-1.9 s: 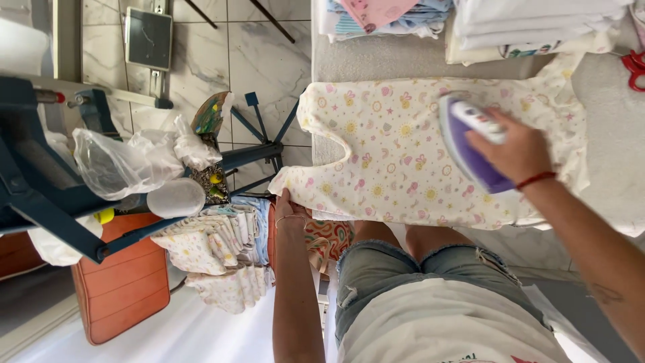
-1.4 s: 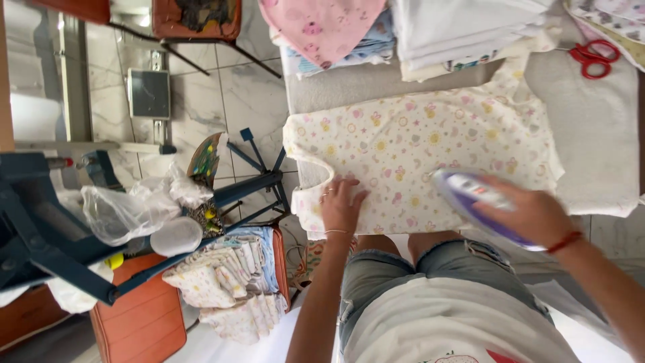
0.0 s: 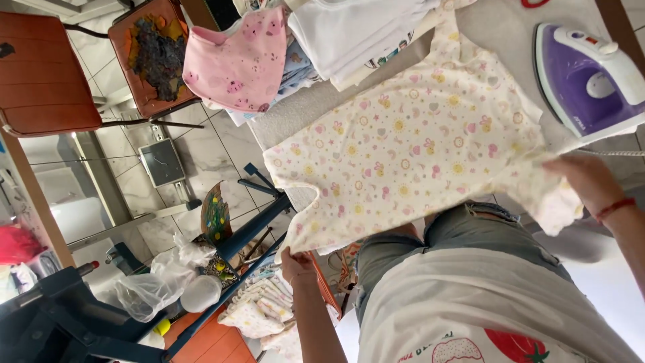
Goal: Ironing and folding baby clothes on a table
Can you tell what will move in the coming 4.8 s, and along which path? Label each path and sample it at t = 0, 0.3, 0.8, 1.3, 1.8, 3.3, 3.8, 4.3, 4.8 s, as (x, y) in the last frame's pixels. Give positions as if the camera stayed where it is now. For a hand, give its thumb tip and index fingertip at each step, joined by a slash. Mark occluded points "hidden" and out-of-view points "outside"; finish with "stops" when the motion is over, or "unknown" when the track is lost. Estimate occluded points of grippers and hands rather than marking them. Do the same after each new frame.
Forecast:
cream patterned baby romper: (408, 146) (399, 144) (392, 134) (401, 130) (400, 133) (396, 149) (392, 150) (402, 151) (402, 152)
left hand: (288, 248)/(292, 255) (277, 234)/(269, 241) (469, 167)/(451, 154) (392, 156)/(376, 150) (434, 181)/(431, 149) (312, 164)/(319, 157) (453, 114)/(450, 108) (403, 144)/(390, 151) (387, 140)/(366, 133)
right hand: (540, 166)/(542, 166) (499, 126)/(501, 129) (490, 123)/(479, 120) (503, 133)/(505, 137) (439, 143)/(454, 145) (485, 120)/(478, 112) (492, 114)/(473, 86) (481, 82)/(478, 83) (465, 87)/(463, 75)

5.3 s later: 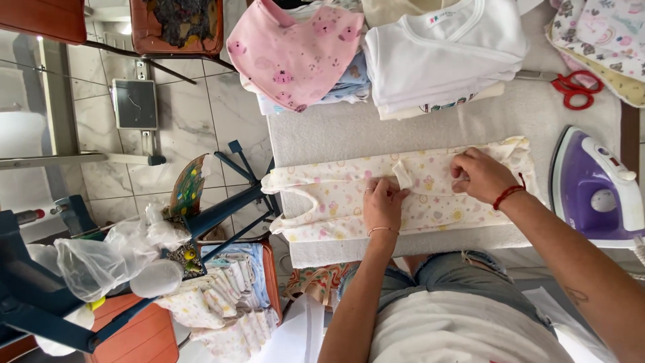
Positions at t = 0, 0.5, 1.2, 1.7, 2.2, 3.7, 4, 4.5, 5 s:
cream patterned baby romper: (403, 192) (403, 192) (402, 189) (387, 197) (371, 202) (437, 192) (438, 192) (438, 194) (443, 194)
left hand: (409, 192)/(397, 192) (419, 184)/(416, 183) (401, 191)/(389, 165) (390, 215)/(375, 184) (275, 229)/(300, 226) (347, 202)/(326, 199) (342, 207)/(325, 204) (342, 207)/(327, 200) (359, 204)/(341, 198)
right hand: (455, 192)/(460, 176) (454, 192)/(458, 176) (454, 184)/(459, 155) (498, 142)/(504, 132) (252, 193)/(254, 164) (388, 214)/(386, 181) (422, 232)/(434, 202) (444, 227)/(439, 212) (399, 210)/(399, 177)

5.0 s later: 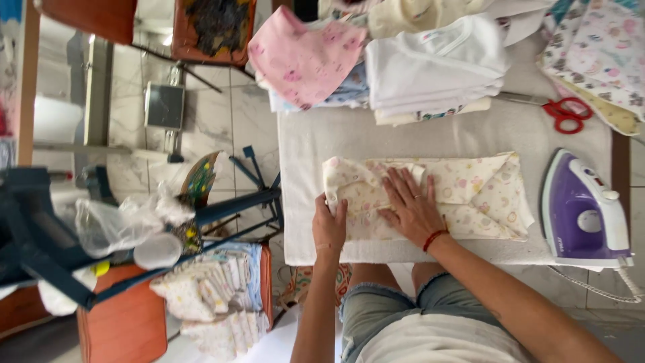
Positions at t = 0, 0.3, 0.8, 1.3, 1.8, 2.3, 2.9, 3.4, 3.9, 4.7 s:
purple and white iron: (586, 209) (586, 209) (586, 209) (586, 209) (586, 209) (586, 209) (586, 209) (586, 209) (586, 209) (438, 213)
cream patterned baby romper: (425, 198) (462, 198) (482, 188) (497, 191) (422, 188) (432, 192) (431, 193) (419, 195) stops
left hand: (348, 201)/(332, 196) (484, 236)/(467, 195) (481, 195)/(471, 163) (484, 222)/(475, 197) (434, 247)/(434, 247) (394, 202)/(390, 203) (380, 186)/(378, 190) (418, 192)/(392, 167) (399, 224)/(379, 206) (387, 242)/(384, 246)
right hand: (383, 208)/(385, 177) (506, 198)/(480, 180) (495, 181)/(503, 155) (523, 192)/(500, 191) (474, 196)/(481, 192) (474, 193)/(479, 192) (477, 148)/(484, 152) (427, 187)/(431, 158) (563, 197)/(605, 172) (419, 223)/(410, 196)

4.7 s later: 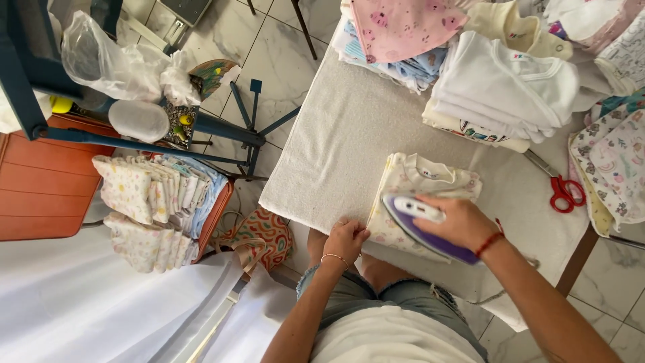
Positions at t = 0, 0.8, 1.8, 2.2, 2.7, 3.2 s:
purple and white iron: (428, 227) (440, 258) (448, 259) (460, 250) (500, 283) (545, 246)
cream patterned baby romper: (425, 202) (424, 205) (417, 213) (417, 210) (437, 213) (419, 206)
left hand: (367, 231)/(362, 234) (486, 178)/(480, 173) (475, 199)/(477, 194) (486, 180)/(484, 179) (395, 177)/(393, 171) (393, 196)/(381, 203)
right hand: (419, 224)/(419, 198) (451, 244)/(464, 229) (459, 247)/(475, 242) (478, 235)/(490, 238) (513, 254)/(522, 250) (531, 251)/(576, 241)

